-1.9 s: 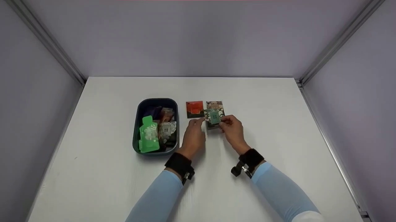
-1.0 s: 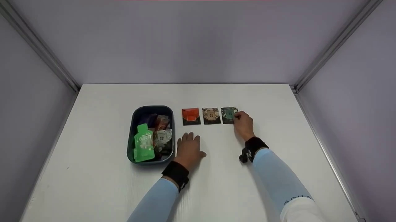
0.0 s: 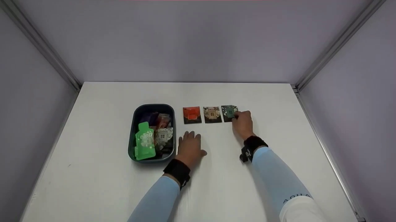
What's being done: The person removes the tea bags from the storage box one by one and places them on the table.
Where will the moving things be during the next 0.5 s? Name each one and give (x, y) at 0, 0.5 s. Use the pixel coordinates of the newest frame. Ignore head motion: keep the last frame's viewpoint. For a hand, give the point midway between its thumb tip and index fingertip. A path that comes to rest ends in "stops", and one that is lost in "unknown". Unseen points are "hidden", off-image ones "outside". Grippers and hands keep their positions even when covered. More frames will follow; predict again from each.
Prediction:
right hand: (233, 116) (225, 115)

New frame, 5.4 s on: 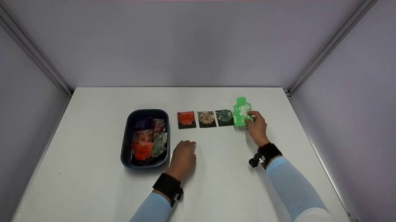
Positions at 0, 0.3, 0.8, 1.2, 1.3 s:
right hand: (245, 116) (245, 114) (244, 118) (241, 116) (236, 116)

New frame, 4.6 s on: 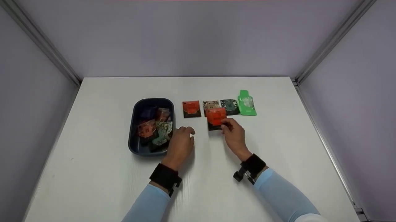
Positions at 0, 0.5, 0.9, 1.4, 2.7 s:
red tea bag: (217, 118) (255, 106) (265, 105) stops
left hand: (192, 136) (197, 141) (199, 142) (197, 144) (155, 124)
right hand: (220, 123) (259, 111) (270, 107) (265, 109) (208, 122)

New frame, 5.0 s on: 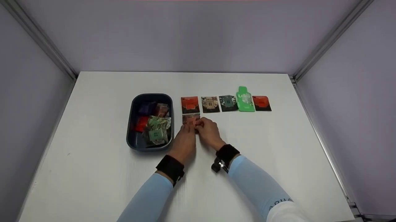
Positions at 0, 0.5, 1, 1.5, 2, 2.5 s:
light green patterned tea bag: (157, 135) (157, 135) (157, 135) (160, 133) (162, 132) (159, 124)
left hand: (191, 127) (189, 131) (191, 131) (175, 117) (155, 126) (152, 120)

